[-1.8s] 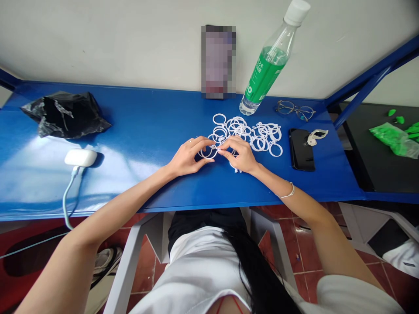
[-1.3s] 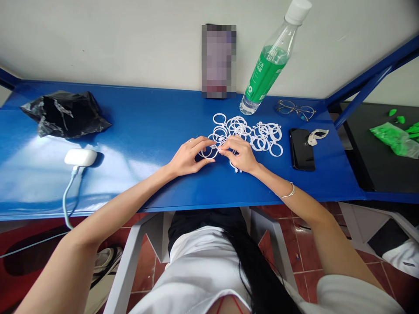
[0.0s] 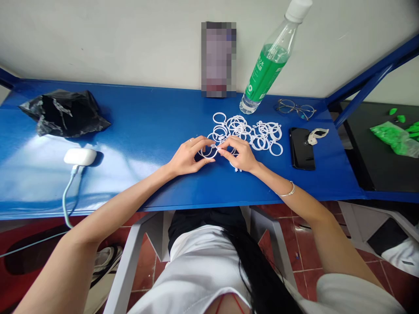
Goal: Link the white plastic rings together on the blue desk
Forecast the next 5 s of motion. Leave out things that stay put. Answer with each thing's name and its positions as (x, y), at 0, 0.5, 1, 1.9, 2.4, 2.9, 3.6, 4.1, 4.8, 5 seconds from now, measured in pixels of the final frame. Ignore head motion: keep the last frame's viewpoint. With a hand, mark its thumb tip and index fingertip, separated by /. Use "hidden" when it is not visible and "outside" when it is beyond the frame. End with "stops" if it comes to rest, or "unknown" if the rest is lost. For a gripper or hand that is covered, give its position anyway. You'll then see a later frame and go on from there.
white plastic ring: (209, 150) (210, 151) (210, 150) (210, 150) (207, 145) (195, 134) (192, 134) (189, 134) stops
left hand: (216, 161)/(215, 146) (216, 162)/(216, 146) (216, 161)/(215, 147) (216, 161)/(214, 148) (215, 156)/(214, 144) (201, 140)/(200, 129) (209, 152)/(208, 143) (209, 151)/(204, 142) (214, 156)/(209, 144) (214, 156)/(210, 144)
right hand: (219, 150)/(220, 153) (218, 150)/(221, 155) (218, 151)/(221, 155) (218, 151)/(221, 155) (219, 149)/(217, 148) (221, 147)/(215, 145) (221, 146)/(215, 146) (221, 146)/(215, 147) (215, 151)/(217, 151) (216, 149)/(218, 150)

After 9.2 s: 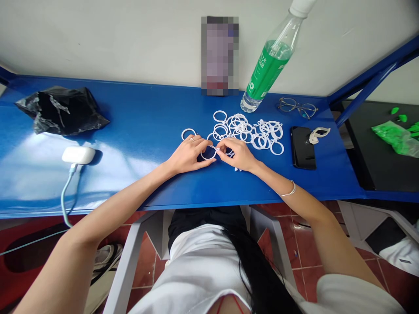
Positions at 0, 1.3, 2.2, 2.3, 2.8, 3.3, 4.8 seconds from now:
white plastic ring: (208, 152) (208, 152) (208, 152) (208, 152) (207, 150) (195, 135) (197, 136)
left hand: (215, 159)/(212, 148) (216, 160)/(212, 148) (216, 161)/(211, 147) (216, 161)/(211, 147) (215, 157)/(211, 145) (202, 139)/(198, 129) (210, 141)/(206, 146)
right hand: (217, 151)/(218, 153) (218, 150)/(218, 151) (217, 150)/(219, 153) (218, 151)/(219, 154) (219, 147)/(218, 149) (219, 149)/(217, 148) (219, 146)/(213, 139)

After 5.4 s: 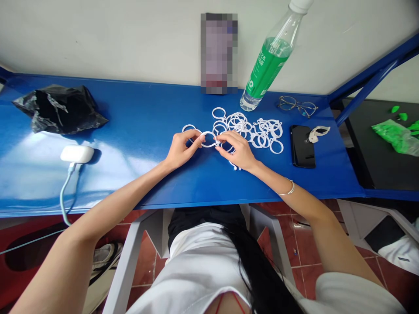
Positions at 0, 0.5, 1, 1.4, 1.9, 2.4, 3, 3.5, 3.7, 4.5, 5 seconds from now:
white plastic ring: (208, 140) (208, 141) (207, 143) (207, 144) (207, 145) (207, 145) (206, 146) (206, 145) (206, 145) (208, 148) (207, 149)
left hand: (207, 136)/(203, 144) (210, 145)/(209, 136) (214, 152)/(211, 135) (214, 153)/(210, 137) (214, 154)/(211, 138) (213, 154)/(210, 139) (214, 154)/(211, 141) stops
right hand: (217, 146)/(213, 141) (218, 144)/(214, 143) (217, 145)/(214, 145) (217, 146)/(215, 146) (216, 147)/(216, 148) (216, 147)/(215, 148) (216, 148)/(214, 149) (216, 147)/(215, 147) (216, 148)/(216, 146) (217, 147)/(221, 153) (217, 147)/(222, 154)

